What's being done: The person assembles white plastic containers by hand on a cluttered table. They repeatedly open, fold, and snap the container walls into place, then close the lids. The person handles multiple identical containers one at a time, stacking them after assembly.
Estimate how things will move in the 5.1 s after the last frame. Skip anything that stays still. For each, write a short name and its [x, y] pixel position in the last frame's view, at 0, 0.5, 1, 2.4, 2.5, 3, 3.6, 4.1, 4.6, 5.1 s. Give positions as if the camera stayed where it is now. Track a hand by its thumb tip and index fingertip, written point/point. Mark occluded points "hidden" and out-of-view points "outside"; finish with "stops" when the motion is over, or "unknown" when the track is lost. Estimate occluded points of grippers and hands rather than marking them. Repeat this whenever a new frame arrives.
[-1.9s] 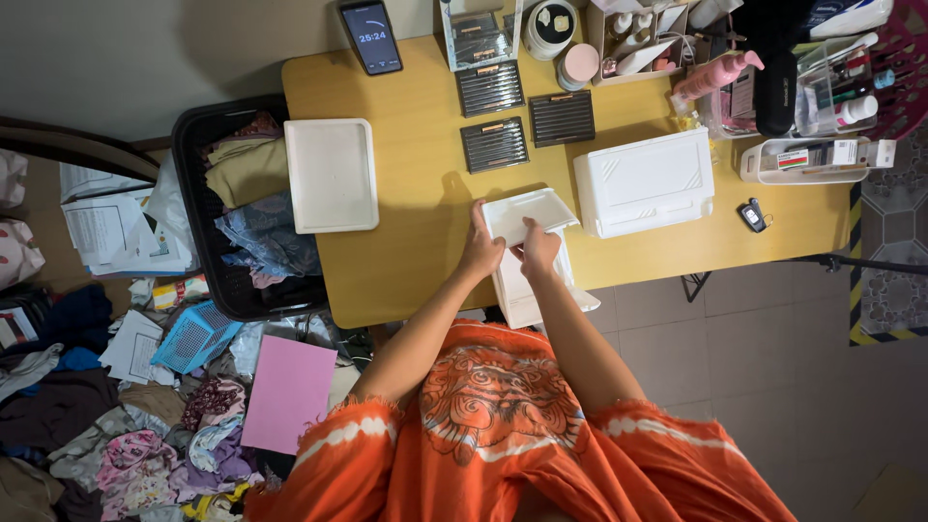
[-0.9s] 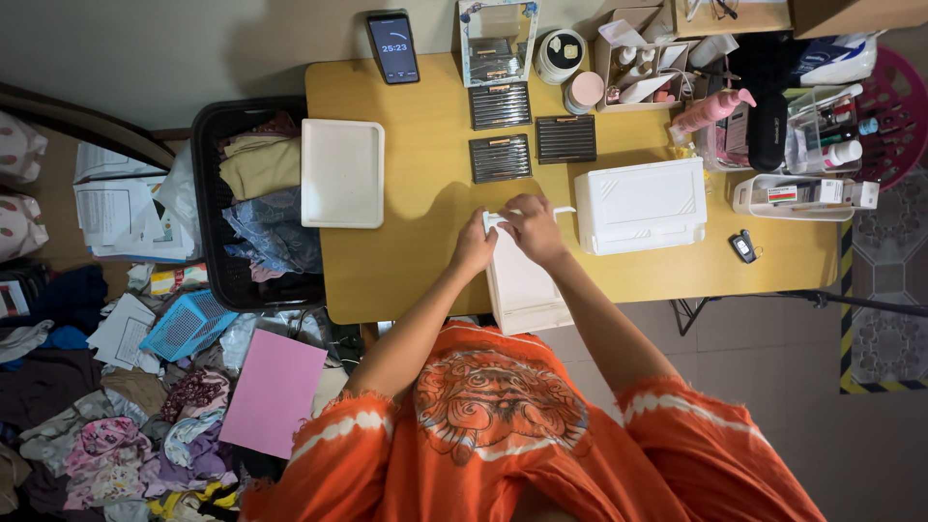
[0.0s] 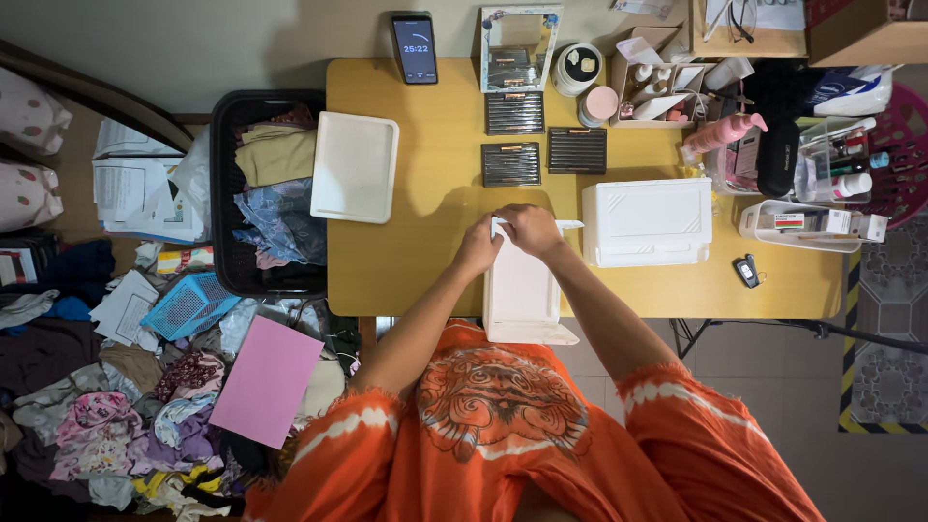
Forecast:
white foldable plastic container: [523, 280] [519, 280] [523, 281] [555, 216] [554, 217] [550, 221] [533, 225] [502, 249] [500, 254] [510, 237]
left hand: [498, 233]/[496, 215] [497, 234]/[494, 212] [497, 225]/[492, 212] [506, 221]/[483, 176] [504, 223]/[480, 176] [501, 226]/[479, 184] [508, 264]/[508, 224] [490, 240]/[504, 218] [495, 219]/[509, 209] [450, 244]/[436, 218]
right hand: [504, 223]/[496, 216] [509, 225]/[498, 215] [514, 238]/[523, 227] [548, 255]/[535, 237] [548, 256]/[534, 238] [544, 258]/[524, 238] [572, 217]/[555, 196] [554, 256]/[569, 236] [562, 247]/[565, 242] [568, 238]/[572, 240]

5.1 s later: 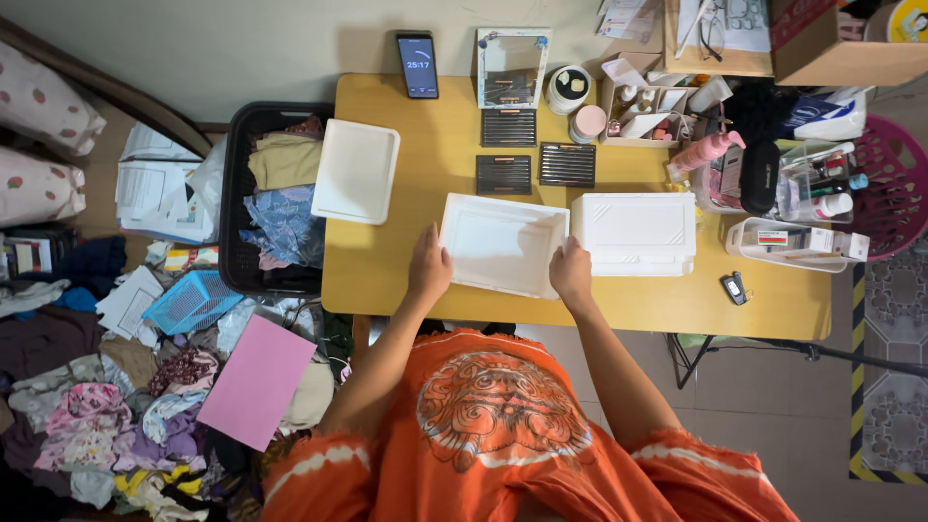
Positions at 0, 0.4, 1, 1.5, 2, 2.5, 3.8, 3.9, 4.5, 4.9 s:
white foldable plastic container: [503, 245] [496, 240] [503, 228] [528, 219] [527, 224] [528, 227] [531, 224] [531, 227] [517, 224] [513, 222]
left hand: [445, 249]/[432, 223] [434, 247]/[432, 230] [447, 232]/[443, 211] [472, 222]/[473, 192] [469, 220]/[471, 190] [469, 221]/[472, 193] [478, 267]/[474, 259] [471, 265]/[476, 258] [460, 243]/[462, 250] [458, 238]/[459, 257]
right hand: [559, 248]/[563, 251] [550, 241]/[555, 242] [546, 247]/[569, 228] [517, 243]/[524, 239] [531, 205]/[531, 205] [536, 208]/[536, 217] [500, 272]/[511, 247] [495, 267]/[498, 250] [475, 261]/[464, 252] [472, 265]/[457, 256]

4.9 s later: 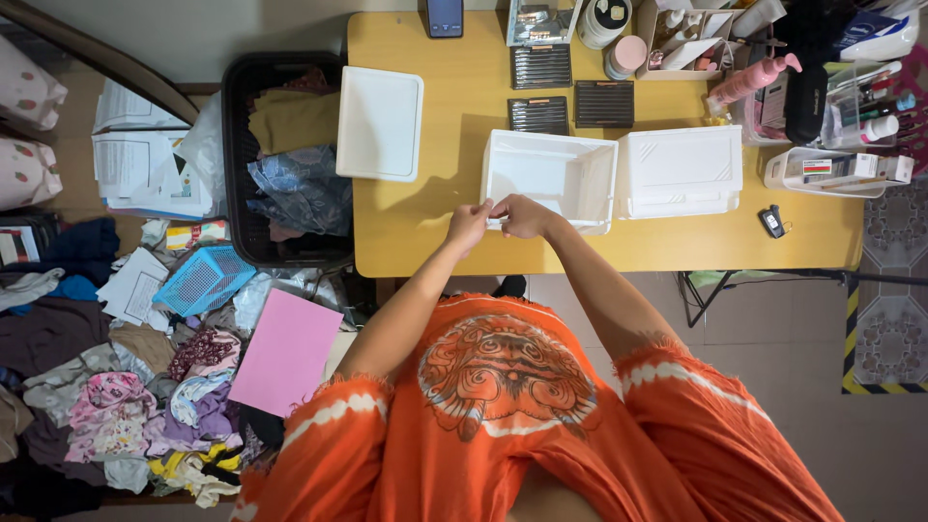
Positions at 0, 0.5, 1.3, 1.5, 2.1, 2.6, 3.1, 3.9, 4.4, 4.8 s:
left hand: [490, 202]/[491, 221] [484, 197]/[473, 219] [485, 201]/[483, 227] [486, 204]/[491, 225] [485, 201]/[480, 225] [484, 199]/[493, 216] [486, 195]/[483, 214] [586, 235]/[590, 232] stops
right hand: [509, 230]/[491, 221] [504, 236]/[499, 228] [501, 235]/[489, 222] [501, 236]/[490, 224] [481, 224]/[488, 220] [481, 220]/[488, 220] [490, 229]/[490, 213] [640, 217]/[634, 217] [616, 214]/[606, 230] [617, 213]/[608, 220]

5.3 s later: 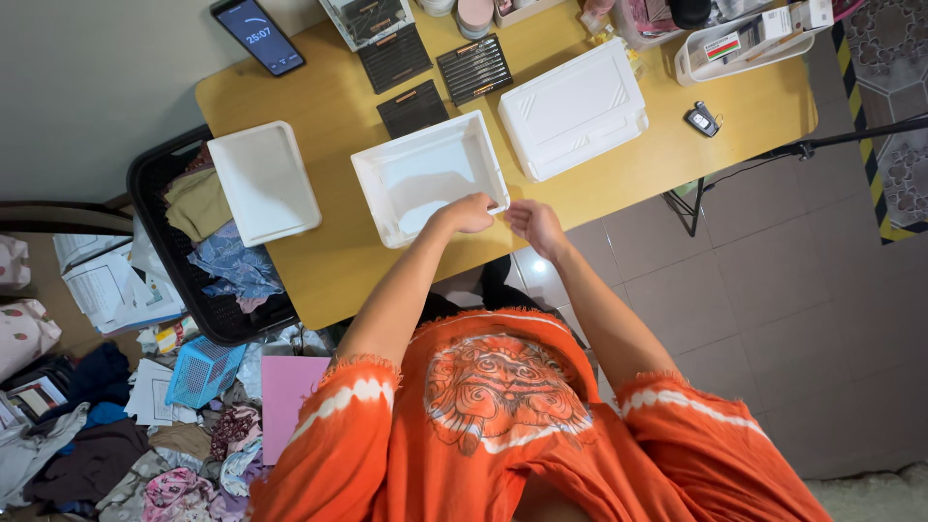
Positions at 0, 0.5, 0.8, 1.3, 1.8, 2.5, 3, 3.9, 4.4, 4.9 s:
white foldable plastic container: [431, 178] [430, 177] [429, 176] [426, 186] [420, 195] [416, 223] [416, 244] [410, 249] stops
left hand: [483, 219]/[496, 205] [484, 217]/[498, 210] [484, 220]/[497, 213] [496, 217]/[495, 212] [487, 224]/[483, 219] [428, 201]/[434, 199] [428, 206]/[441, 200] [434, 214]/[430, 228] [432, 213]/[438, 217] [430, 213]/[436, 215]
right hand: [521, 201]/[509, 203] [516, 224]/[502, 211] [514, 227]/[497, 211] [515, 222]/[504, 210] [503, 220]/[485, 190] [473, 225]/[478, 196] [447, 225]/[439, 193] [441, 215]/[429, 197] stops

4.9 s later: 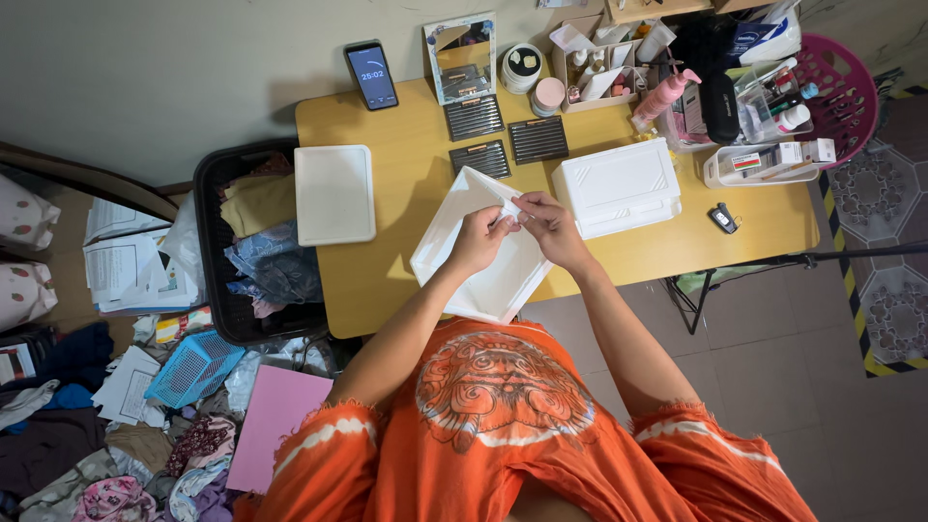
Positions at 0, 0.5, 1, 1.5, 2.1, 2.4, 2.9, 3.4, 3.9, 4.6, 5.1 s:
white foldable plastic container: [481, 249] [480, 252] [480, 251] [479, 255] [486, 258] [482, 247] [497, 232] [525, 232] [531, 256] [530, 268] [529, 271]
left hand: [511, 216]/[514, 221] [505, 208]/[503, 228] [505, 207]/[509, 216] [506, 208]/[509, 219] [491, 208]/[494, 201] [488, 199]/[482, 195] [486, 197]/[492, 174] [491, 202]/[508, 160] [492, 211]/[506, 173] [487, 221]/[498, 179] [485, 224]/[495, 184]
right hand: [519, 217]/[511, 202] [510, 229]/[505, 210] [507, 229]/[508, 209] [512, 227]/[512, 208] [508, 222]/[509, 201] [512, 217]/[521, 197] [520, 206]/[525, 188] [516, 186]/[523, 174] [512, 188]/[517, 180] [511, 195]/[507, 181] [509, 198]/[508, 186]

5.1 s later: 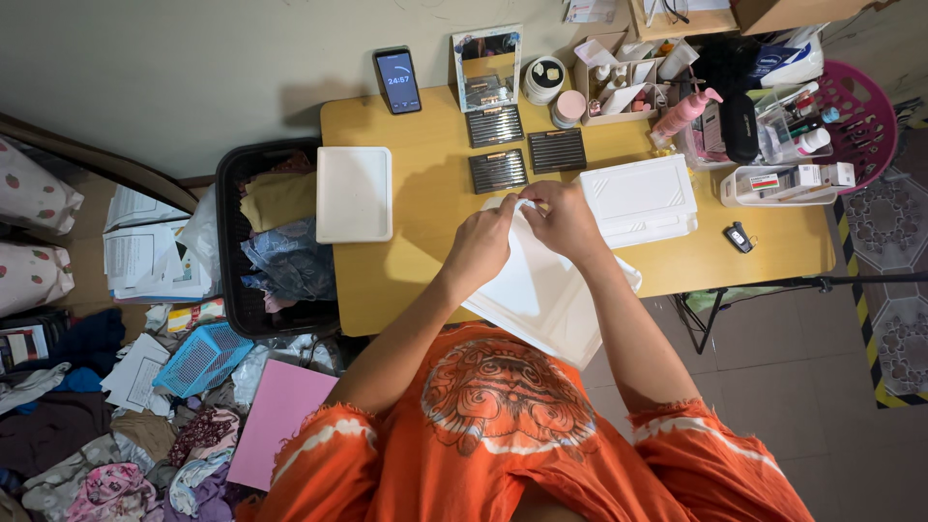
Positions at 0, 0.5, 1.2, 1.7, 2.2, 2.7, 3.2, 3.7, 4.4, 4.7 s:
left hand: [498, 231]/[511, 192] [499, 218]/[507, 181] [504, 221]/[516, 182] [502, 223]/[515, 185] [497, 228]/[508, 185] [497, 210]/[506, 172] [501, 216]/[512, 175] [501, 223]/[513, 181] stops

